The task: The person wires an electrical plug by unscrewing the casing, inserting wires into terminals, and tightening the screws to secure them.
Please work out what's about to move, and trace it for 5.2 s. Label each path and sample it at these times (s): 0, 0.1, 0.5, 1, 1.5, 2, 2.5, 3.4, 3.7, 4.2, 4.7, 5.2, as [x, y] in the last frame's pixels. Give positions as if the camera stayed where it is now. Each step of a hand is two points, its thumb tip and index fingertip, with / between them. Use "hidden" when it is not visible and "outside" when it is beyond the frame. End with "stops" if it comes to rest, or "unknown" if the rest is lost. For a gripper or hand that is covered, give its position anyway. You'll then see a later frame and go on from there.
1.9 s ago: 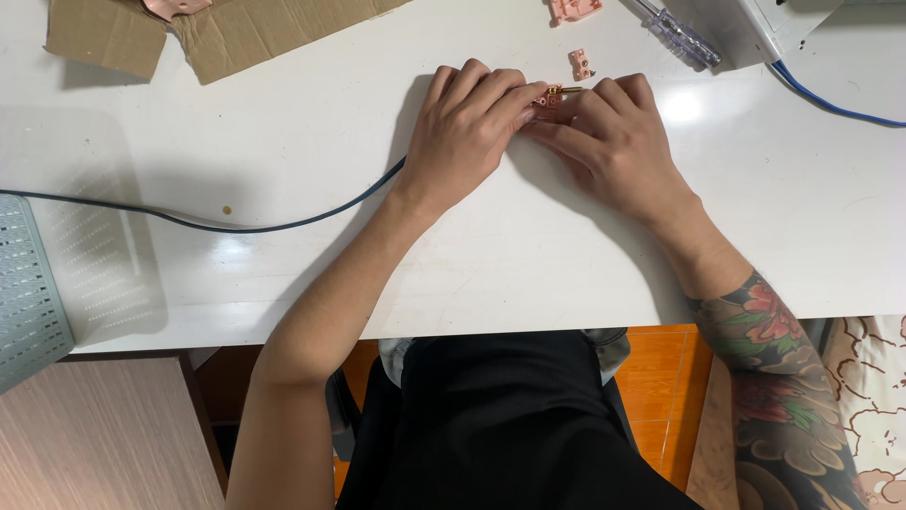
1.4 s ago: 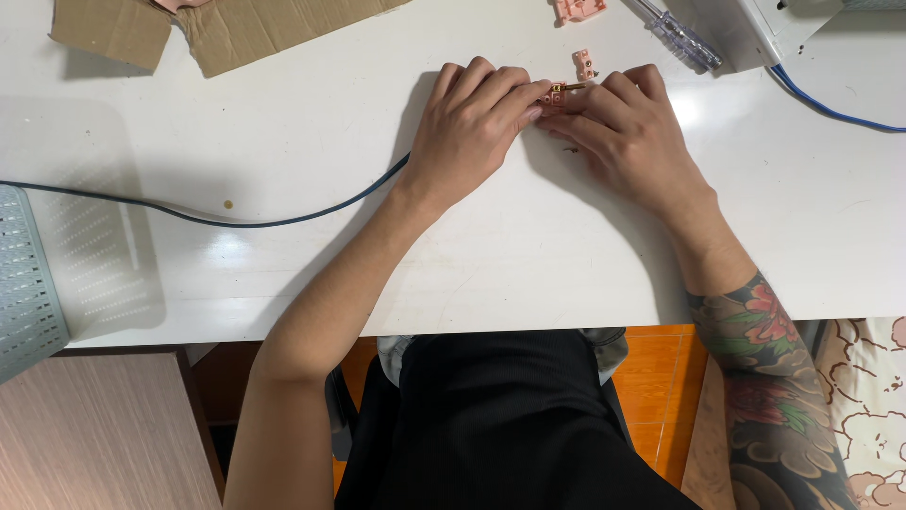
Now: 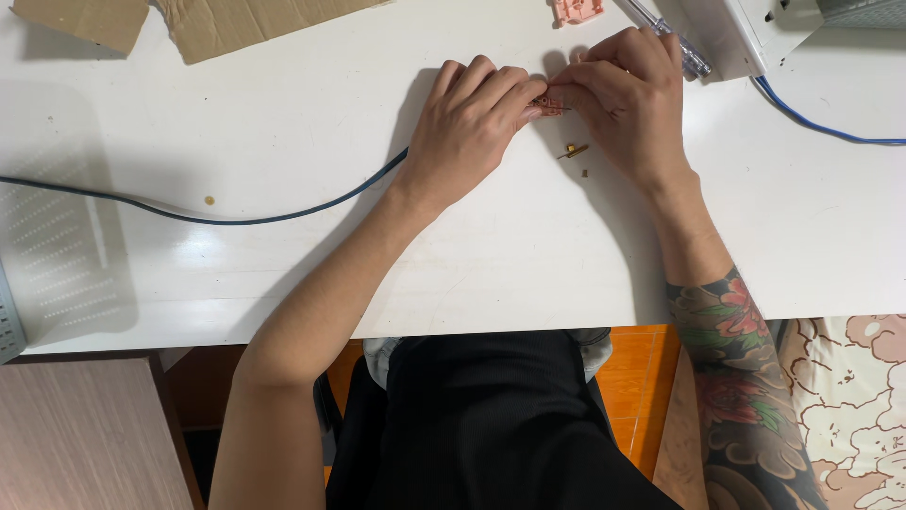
right hand: [556, 71]/[555, 76] [561, 63]/[558, 76] [551, 85]/[570, 80] [551, 95]/[564, 82] [564, 82]/[560, 80] [547, 95]/[575, 85] [558, 88]/[553, 84] [597, 59]/[602, 62] [588, 67]/[578, 59] [549, 76]/[556, 70] [562, 78]/[558, 77] [551, 81]/[558, 77]

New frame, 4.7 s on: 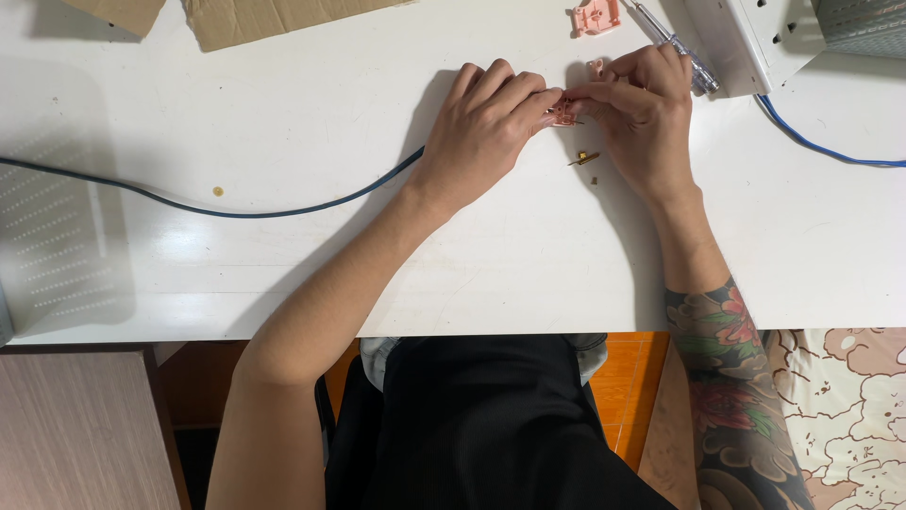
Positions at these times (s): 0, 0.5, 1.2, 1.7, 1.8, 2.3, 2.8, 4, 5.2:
dark blue power cable: [229, 214] [228, 215] [229, 215] [229, 214] [229, 214] [229, 214] [228, 214] [235, 210] [257, 211]
right hand: [574, 88]/[571, 87] [564, 90]/[571, 87] [568, 92]/[578, 88] [573, 98]/[574, 83] [576, 95]/[569, 90] [573, 100]/[573, 93] [568, 95]/[578, 93] [569, 97]/[581, 89] [575, 108]/[574, 93]

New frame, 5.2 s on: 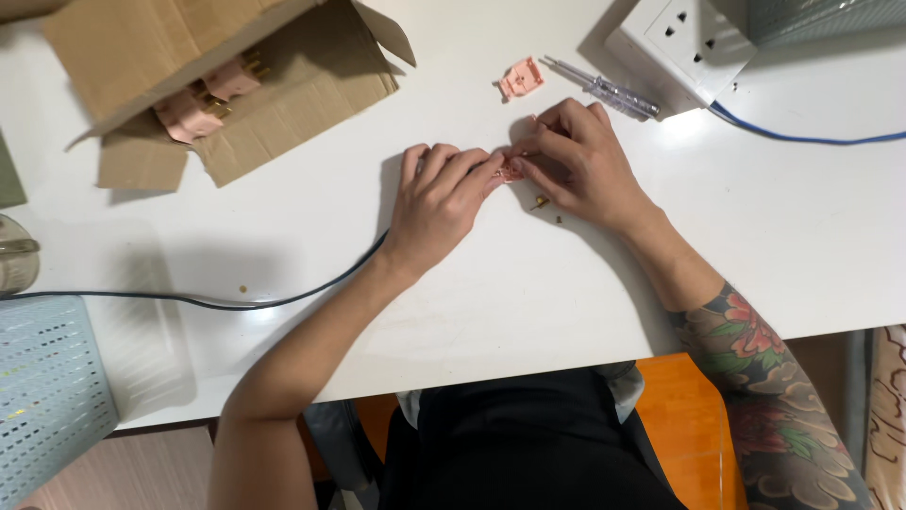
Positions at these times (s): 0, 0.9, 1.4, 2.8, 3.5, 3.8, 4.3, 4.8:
clear-handled screwdriver: [609, 91] [609, 91] [609, 91] [635, 106] [579, 142] [580, 142] [563, 143] [524, 148]
left hand: [503, 171]/[499, 155] [503, 177]/[503, 156] [497, 167]/[502, 162] [531, 183]/[507, 145] [515, 164]/[501, 156] [513, 167]/[510, 147] [511, 166]/[510, 150] [515, 159]/[508, 155]
right hand: [519, 160]/[515, 148] [526, 158]/[528, 143] [526, 160]/[519, 140] [605, 107]/[624, 115] [572, 150]/[587, 124] [573, 149]/[590, 124] [547, 155]/[598, 110] [539, 166]/[527, 122]

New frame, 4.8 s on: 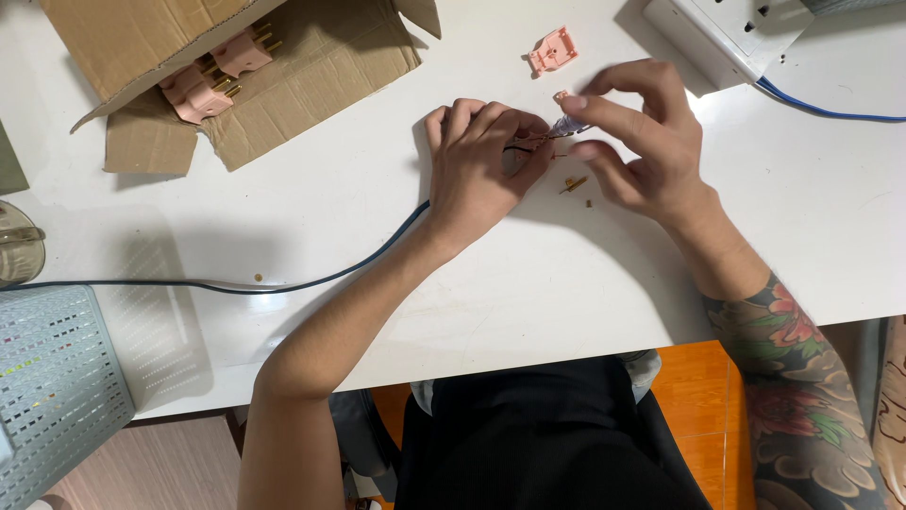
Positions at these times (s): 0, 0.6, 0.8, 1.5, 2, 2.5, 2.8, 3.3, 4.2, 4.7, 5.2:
pink plug body with brass prong: [534, 143] [534, 142] [534, 141] [533, 142] [534, 142] [534, 142] [536, 141] [546, 150] [546, 147] stops
clear-handled screwdriver: [569, 125] [563, 135] [571, 131] [565, 132] [578, 132] [573, 132] [581, 137] [662, 77] [645, 90] stops
left hand: [549, 138]/[542, 134] [556, 141]/[540, 136] [551, 138]/[539, 134] [552, 143]/[539, 137] [555, 140]/[538, 135] [560, 146]/[537, 139] [556, 145]/[534, 138] [548, 143]/[540, 122] [540, 157]/[539, 145] [541, 157]/[535, 146] [543, 158]/[536, 153]
right hand: [584, 145]/[571, 97] [557, 136]/[565, 119] [587, 124]/[573, 106] [567, 120]/[568, 116] [609, 123]/[569, 105] [565, 121]/[562, 106] [570, 132]/[562, 115] [663, 88]/[678, 87] [575, 200]/[572, 165] [583, 187]/[572, 168] [575, 191]/[577, 179]

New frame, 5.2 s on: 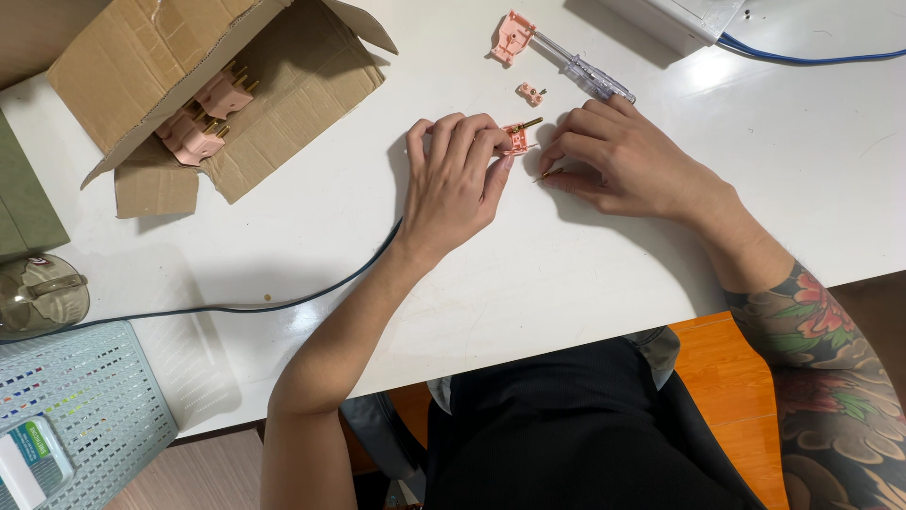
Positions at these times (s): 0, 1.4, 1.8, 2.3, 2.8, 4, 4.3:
left hand: [507, 150]/[501, 147] [502, 142]/[498, 104] [500, 143]/[500, 114] [500, 143]/[500, 130] [497, 144]/[500, 140] [490, 144]/[504, 140] [521, 152]/[517, 130]
right hand: [550, 178]/[550, 166] [552, 126]/[544, 124] [554, 123]/[545, 126] [550, 126]/[543, 126] [540, 132]/[532, 130] [522, 143]/[520, 131] [518, 144]/[522, 138]

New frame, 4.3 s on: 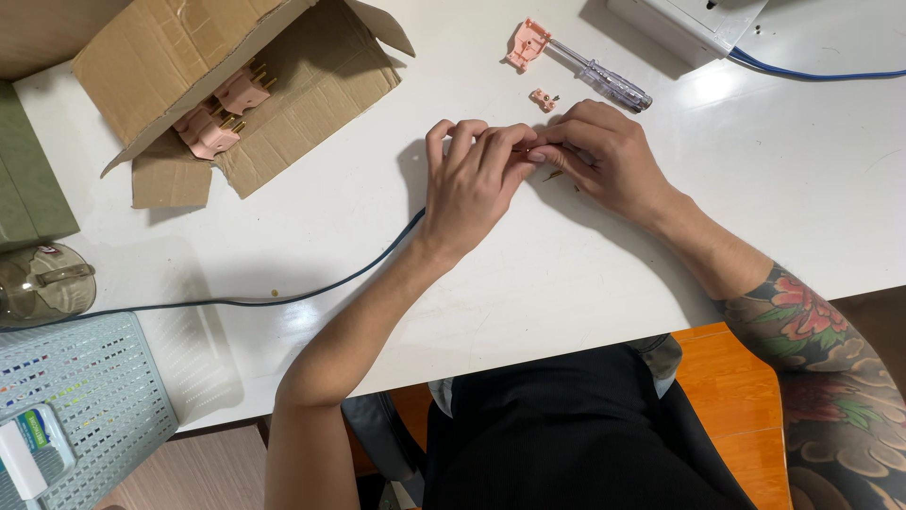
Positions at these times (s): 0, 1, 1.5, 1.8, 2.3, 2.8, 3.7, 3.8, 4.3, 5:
brass plug pin: [553, 174] [553, 174] [557, 177] [573, 149] [562, 144] [555, 148] [542, 157] stops
right hand: [529, 149]/[534, 143] [559, 143]/[564, 141] [561, 173]/[560, 166] [585, 146]/[581, 142] [577, 139]/[570, 130] [570, 143]/[566, 135] [555, 154]/[548, 145] [555, 154]/[548, 145] [552, 155]/[545, 146] [549, 158]/[538, 150]

